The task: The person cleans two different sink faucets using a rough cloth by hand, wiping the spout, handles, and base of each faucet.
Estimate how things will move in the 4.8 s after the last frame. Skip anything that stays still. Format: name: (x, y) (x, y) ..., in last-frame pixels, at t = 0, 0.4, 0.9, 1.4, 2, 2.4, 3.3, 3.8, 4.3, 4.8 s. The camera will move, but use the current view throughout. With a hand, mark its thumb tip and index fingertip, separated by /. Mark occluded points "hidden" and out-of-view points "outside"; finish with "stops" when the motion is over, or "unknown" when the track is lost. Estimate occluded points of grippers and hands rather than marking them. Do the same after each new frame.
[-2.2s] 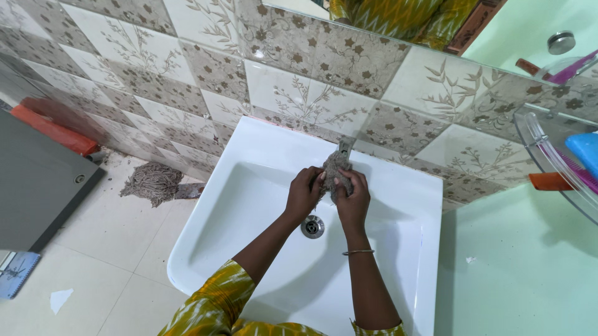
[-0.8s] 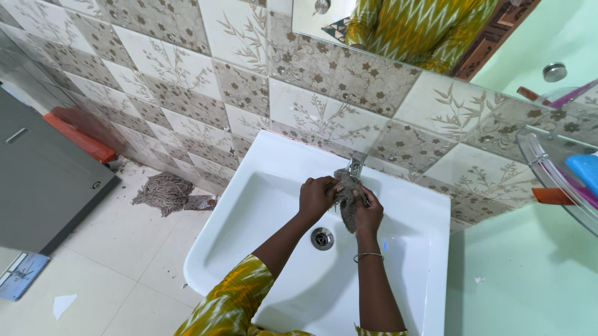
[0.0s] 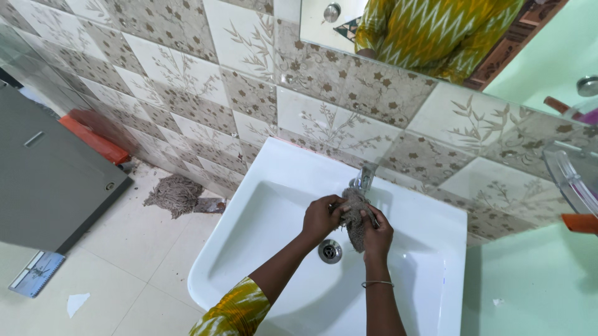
grey-brown rough cloth: (354, 214) (360, 201) (358, 204) (352, 209) (358, 196) (356, 206) (356, 198) (350, 222) (370, 168) (363, 180)
left hand: (343, 209)/(343, 202) (352, 186)/(350, 181) (349, 194)/(346, 189) (347, 204)/(343, 200) (353, 185)/(348, 183) (348, 199)/(343, 196) (352, 186)/(347, 183) (345, 214)/(340, 211) (359, 171)/(368, 153) (354, 171)/(356, 169)
right hand: (362, 212)/(366, 205) (370, 192)/(374, 186) (365, 197)/(370, 192) (360, 209)/(365, 204) (369, 192)/(372, 185) (364, 204)/(368, 197) (367, 194)/(369, 187) (361, 220)/(361, 213) (380, 175)/(382, 165) (376, 184)/(376, 175)

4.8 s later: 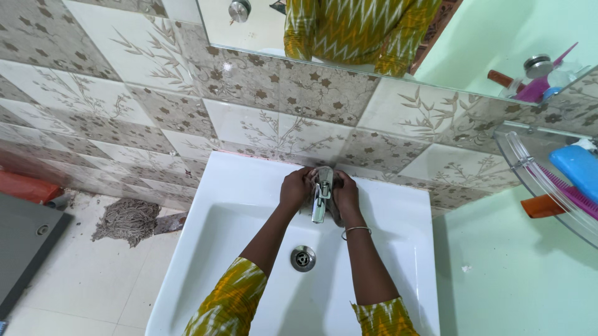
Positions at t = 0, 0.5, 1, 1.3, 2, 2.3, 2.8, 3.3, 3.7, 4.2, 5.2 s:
grey-brown rough cloth: (323, 179) (335, 183) (317, 225) (318, 218) (321, 209) (317, 226) (318, 210) (321, 205) (315, 221) (316, 213) (315, 212)
left hand: (312, 172)/(314, 169) (319, 165)/(321, 159) (305, 227)/(306, 216) (308, 220)/(305, 210) (312, 198)/(305, 196) (309, 221)/(303, 219) (313, 199)/(305, 197) (313, 193)/(305, 192) (309, 217)/(302, 216) (311, 205)/(303, 203) (308, 227)/(310, 223)
right hand: (337, 180)/(335, 170) (342, 172)/(342, 165) (322, 229)/(325, 219) (324, 221)/(328, 212) (328, 201)/(331, 193) (324, 222)/(327, 214) (328, 201)/(331, 194) (331, 195)/(334, 187) (325, 222)/(329, 211) (328, 209)/(331, 202) (314, 228)/(311, 216)

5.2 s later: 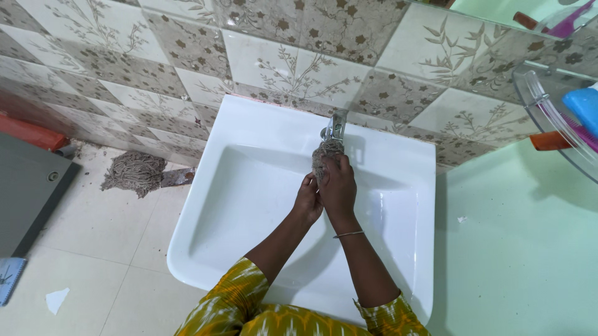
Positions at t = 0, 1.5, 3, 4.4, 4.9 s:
grey-brown rough cloth: (325, 159) (345, 112) (328, 152) outside outside
left hand: (317, 175)/(318, 172) (343, 122)/(350, 111) (313, 158)/(314, 155) outside outside
right hand: (325, 171)/(323, 159) (347, 130)/(351, 123) (330, 159)/(335, 152) outside outside

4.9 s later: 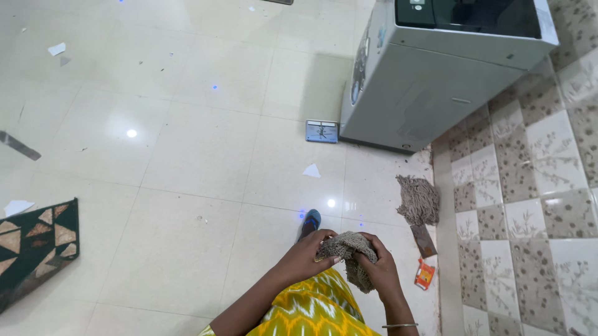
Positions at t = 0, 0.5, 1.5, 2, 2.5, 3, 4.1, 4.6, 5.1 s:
grey-brown rough cloth: (349, 252) (337, 123) outside outside outside outside outside outside outside
left hand: (339, 260)/(333, 234) (325, 129)/(314, 122) outside outside outside outside outside outside outside
right hand: (356, 254)/(357, 236) (343, 128)/(341, 114) outside outside outside outside outside outside outside

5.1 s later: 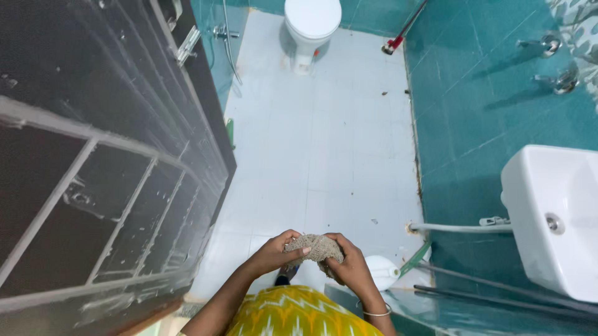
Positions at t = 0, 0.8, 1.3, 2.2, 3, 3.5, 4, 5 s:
grey-brown rough cloth: (316, 248) (380, 123) (431, 130) (593, 158) outside outside outside outside
left hand: (309, 249)/(305, 243) (375, 115)/(370, 120) (426, 119)/(419, 127) (589, 138)/(593, 149) outside outside outside outside
right hand: (328, 257)/(325, 237) (388, 129)/(394, 118) (429, 137)/(443, 130) (585, 171)/outside outside outside outside outside

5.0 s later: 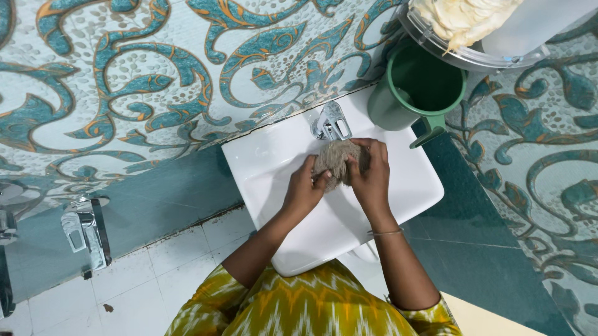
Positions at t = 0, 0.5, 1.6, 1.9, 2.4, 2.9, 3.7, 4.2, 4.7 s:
grey-brown rough cloth: (338, 161) (345, 177) (334, 135) (324, 108) (316, 129) (347, 146) (340, 168) (330, 148) (352, 172)
left hand: (329, 172)/(319, 158) (332, 189)/(325, 171) (325, 151)/(318, 138) (314, 115)/(310, 104) (309, 127)/(308, 118) (330, 155)/(329, 135) (341, 148)/(333, 137) (324, 156)/(314, 157) (344, 173)/(336, 165)
right hand: (351, 157)/(357, 144) (360, 171)/(362, 159) (348, 142)/(347, 127) (337, 105)/(341, 94) (339, 124)/(335, 117) (361, 151)/(361, 140) (346, 160)/(335, 152) (349, 141)/(351, 134) (368, 171)/(363, 162)

